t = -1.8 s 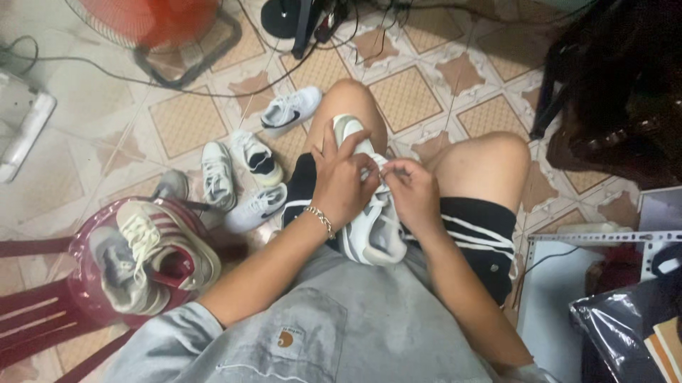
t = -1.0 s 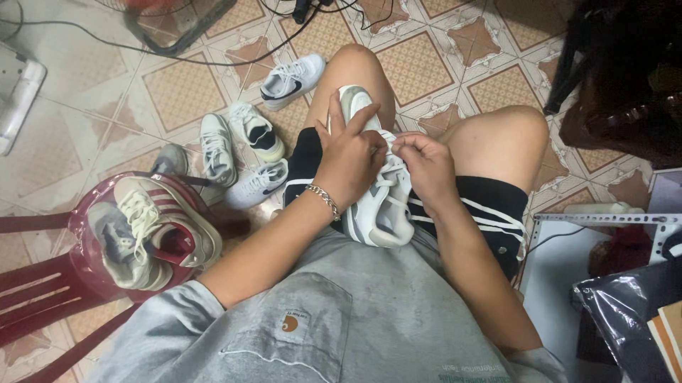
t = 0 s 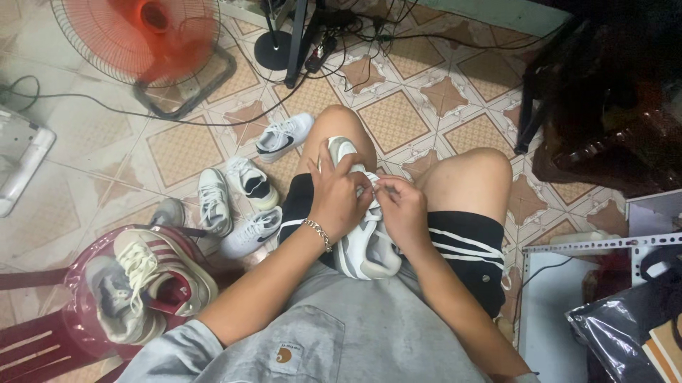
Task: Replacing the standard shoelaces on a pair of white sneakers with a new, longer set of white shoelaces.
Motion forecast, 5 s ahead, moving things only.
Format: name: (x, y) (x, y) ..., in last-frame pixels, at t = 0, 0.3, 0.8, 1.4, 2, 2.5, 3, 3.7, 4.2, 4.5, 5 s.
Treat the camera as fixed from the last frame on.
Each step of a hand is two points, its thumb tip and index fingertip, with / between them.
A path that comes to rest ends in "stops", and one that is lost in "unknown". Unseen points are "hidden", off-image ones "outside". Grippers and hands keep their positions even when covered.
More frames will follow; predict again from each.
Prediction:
white shoelace: (374, 199) (374, 200) (372, 202) (385, 200) (389, 201) (386, 201) (382, 198) (385, 198) (379, 200) stops
left hand: (367, 193)/(366, 193) (366, 194)/(364, 192) (361, 194)/(362, 192) (375, 186)/(377, 185) (382, 189)/(382, 183) (378, 189)/(382, 181) (375, 187)/(377, 185) (365, 188)/(368, 191) (372, 182)/(367, 188) (369, 188)/(364, 196) (366, 186)/(368, 189)
right hand: (375, 189)/(374, 184) (378, 190)/(376, 186) (378, 188)/(375, 185) (385, 188)/(379, 186) (388, 187)/(382, 187) (384, 186)/(379, 185) (381, 188)/(373, 184) (382, 185)/(377, 183) (380, 182)/(374, 183) (381, 184)/(374, 184) (384, 189)/(382, 198)

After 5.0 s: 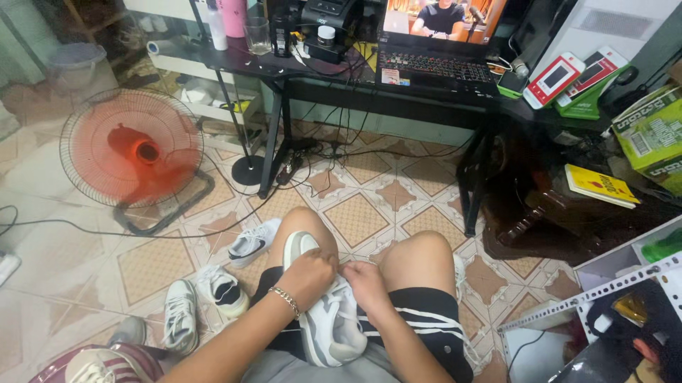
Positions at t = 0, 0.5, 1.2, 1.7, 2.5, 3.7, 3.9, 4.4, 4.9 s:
right hand: (344, 271)/(342, 279) (338, 273)/(338, 271) (338, 272)/(337, 268) (338, 273)/(335, 268) (342, 274)/(337, 273) (337, 272)/(336, 268) stops

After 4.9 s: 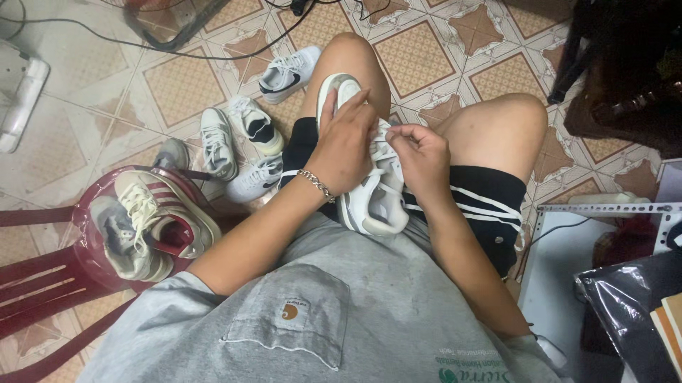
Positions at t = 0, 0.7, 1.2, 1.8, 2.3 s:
left hand: (375, 134)/(374, 133) (377, 139)/(380, 117) (379, 145)/(385, 139) (370, 138)/(372, 111) (364, 142)/(368, 124)

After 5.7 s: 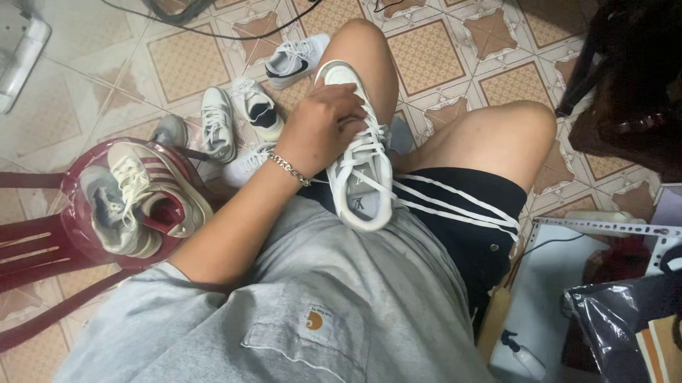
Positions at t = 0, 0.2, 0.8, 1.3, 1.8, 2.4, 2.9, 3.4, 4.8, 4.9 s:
blue ballpoint pen: hidden hidden (435, 133) (420, 122) (431, 115) (430, 109) (428, 109) (425, 106) (451, 110) (466, 110)
left hand: (362, 127)/(359, 121) (363, 127)/(356, 128) (366, 127)/(366, 127) (366, 125)/(365, 124) (368, 124)/(367, 127) (370, 126)/(369, 128) (370, 127)/(370, 129) (368, 127)/(367, 130) stops
right hand: outside (661, 313)/(632, 295) (468, 113)/(412, 130) (393, 109)/(397, 113) (393, 111)/(407, 112) (390, 111)/(405, 109) (388, 111)/(399, 110) (384, 113)/(396, 113) (415, 103)/(508, 110) (425, 97)/(534, 110)

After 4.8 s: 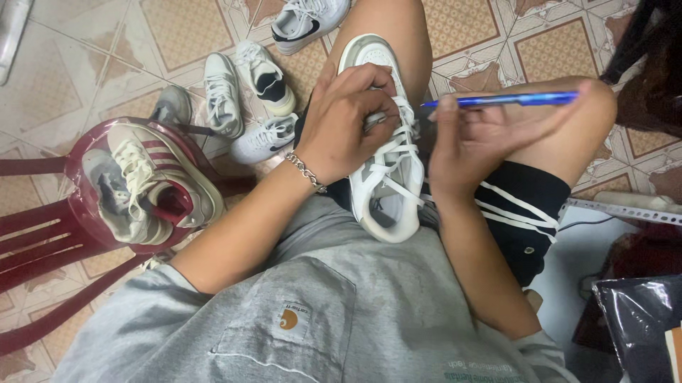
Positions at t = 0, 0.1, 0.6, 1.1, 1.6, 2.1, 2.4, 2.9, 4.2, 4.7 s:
white shoelace: (397, 138) (397, 138) (396, 138) (398, 140) (402, 143) (410, 139) (412, 136) (412, 140) stops
blue ballpoint pen: (501, 100) (521, 101) (507, 92) (501, 83) (424, 110) (461, 90) (465, 88) (460, 92) stops
left hand: (391, 121)/(391, 122) (389, 121)/(389, 122) (391, 118)/(389, 122) (391, 126)/(389, 125) (400, 130)/(395, 131) (401, 127)/(402, 126) (406, 126)/(406, 123) (407, 116)/(405, 122) (404, 118)/(400, 122) (389, 112)/(405, 102)
right hand: (455, 90)/(578, 104) (471, 86)/(611, 101) (470, 97)/(579, 80) (451, 111)/(457, 94) (418, 128)/(428, 131) (424, 121)/(422, 121) (423, 120)/(421, 120) (421, 123)/(418, 127) stops

